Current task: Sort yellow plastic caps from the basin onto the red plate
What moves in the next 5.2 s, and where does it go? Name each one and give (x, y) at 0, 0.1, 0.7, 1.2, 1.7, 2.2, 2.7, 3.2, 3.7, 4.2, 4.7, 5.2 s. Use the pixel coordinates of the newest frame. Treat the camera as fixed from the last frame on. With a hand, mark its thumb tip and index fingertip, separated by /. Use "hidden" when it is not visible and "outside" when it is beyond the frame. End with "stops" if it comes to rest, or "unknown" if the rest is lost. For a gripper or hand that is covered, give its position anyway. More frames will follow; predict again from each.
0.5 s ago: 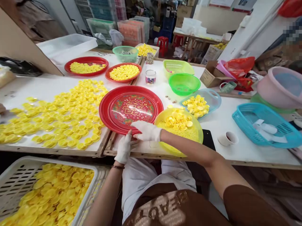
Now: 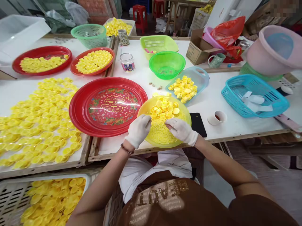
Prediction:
yellow plastic cap: hidden hidden (151, 121) (162, 126) (163, 124) (162, 122) (131, 117) (132, 120) stops
yellow plastic cap: hidden hidden hidden hidden hidden hidden hidden hidden (153, 117) (155, 121) (158, 125) (155, 125)
left hand: (150, 122)/(150, 123) (154, 116)/(153, 117) (152, 123)/(151, 119) (163, 129)/(163, 125) (165, 128)/(162, 122) (164, 127)/(161, 122) (131, 119)/(131, 116) (152, 113)/(157, 112) (154, 118)/(155, 118) (155, 111)/(155, 109) (158, 127)/(156, 124) (158, 127)/(155, 126)
right hand: (167, 126)/(165, 127) (163, 129)/(161, 129) (155, 125)/(158, 128) (167, 102)/(165, 108) (173, 99)/(171, 106) (165, 116)/(164, 121) (161, 121)/(160, 126) (150, 135)/(153, 134) (170, 100)/(167, 110) (172, 98)/(168, 108) (165, 97)/(163, 107) (162, 101)/(158, 109)

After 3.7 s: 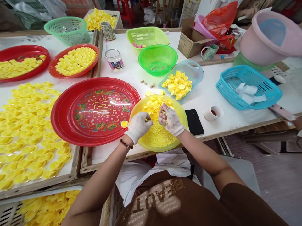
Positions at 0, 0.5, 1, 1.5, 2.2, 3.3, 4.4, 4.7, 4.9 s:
yellow plastic cap: (147, 119) (150, 123) (153, 127) (150, 128) (150, 129) (117, 130) stops
left hand: (148, 121)/(149, 121) (148, 113)/(149, 111) (153, 129)/(152, 126) (153, 130)/(150, 129) (152, 132)/(148, 128) (151, 128)/(154, 126) (154, 129)/(155, 125) (153, 127)/(151, 124) (153, 127)/(153, 124)
right hand: (164, 101)/(161, 112) (165, 98)/(162, 109) (158, 98)/(156, 108) (155, 103)/(151, 111) (168, 106)/(168, 112) (157, 131)/(157, 126) (159, 100)/(160, 111) (158, 114)/(161, 117) (154, 125)/(156, 121)

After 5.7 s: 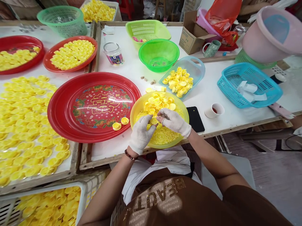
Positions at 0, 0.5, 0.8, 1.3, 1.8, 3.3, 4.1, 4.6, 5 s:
yellow plastic cap: (154, 120) (130, 119) (107, 129) (110, 129) stops
yellow plastic cap: hidden hidden hidden hidden hidden (156, 126) (149, 127) (100, 132) (101, 132)
left hand: (153, 124)/(152, 118) (131, 123)/(129, 116) (108, 131)/(105, 126) (150, 113)/(152, 114) (153, 130)/(154, 123) (154, 129)/(155, 126) (150, 130)/(149, 125) (97, 135)/(99, 129) (143, 111)/(145, 112)
right hand: (158, 120)/(158, 117) (162, 120)/(159, 118) (158, 121)/(155, 121) (148, 136)/(153, 137) (164, 100)/(163, 111) (160, 103)/(162, 110) (161, 114)/(162, 119) (153, 123)/(152, 124) (145, 137)/(149, 136)

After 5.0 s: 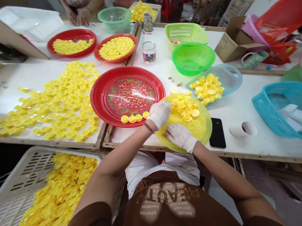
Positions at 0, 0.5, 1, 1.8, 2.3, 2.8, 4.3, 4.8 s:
yellow plastic cap: hidden (173, 121) (177, 121) (177, 121) (179, 121) (128, 107) (118, 116) (118, 116)
left hand: (167, 109)/(168, 110) (176, 123)/(174, 121) (181, 122)/(178, 125) (181, 119)/(177, 122) (183, 121)/(178, 125) (126, 106)/(128, 107) (172, 129)/(172, 125) (173, 130)/(173, 125)
right hand: (163, 134)/(166, 134) (191, 106)/(189, 114) (199, 100)/(190, 110) (183, 115)/(179, 118) (184, 114)/(183, 117) unknown

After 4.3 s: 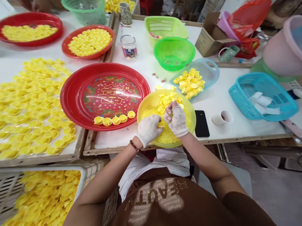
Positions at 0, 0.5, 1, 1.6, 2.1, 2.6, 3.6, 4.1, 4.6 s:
yellow plastic cap: (160, 124) (161, 123) (147, 116) (92, 116) stops
yellow plastic cap: hidden hidden hidden hidden hidden (164, 123) (162, 123) (84, 110) (88, 114)
left hand: (160, 127)/(159, 122) (160, 128)/(160, 122) (147, 120)/(145, 115) (95, 116)/(95, 112) (162, 110)/(160, 109) (164, 127)/(163, 123) (164, 126)/(163, 121) (84, 111)/(86, 108) unknown
right hand: (177, 98)/(171, 109) (176, 100)/(172, 109) (163, 119)/(163, 123) (154, 129)/(155, 127) (169, 110)/(169, 118) (176, 100)/(172, 110) (178, 104)/(176, 111) (160, 120)/(161, 124) (150, 132)/(155, 133)

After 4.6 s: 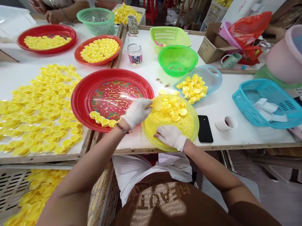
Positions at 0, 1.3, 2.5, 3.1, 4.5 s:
yellow plastic cap: hidden (166, 125) (93, 110) stops
right hand: (153, 135)/(158, 137) (180, 103)/(177, 112) (165, 123)/(163, 122) (152, 136)/(159, 139) (166, 120)/(169, 120)

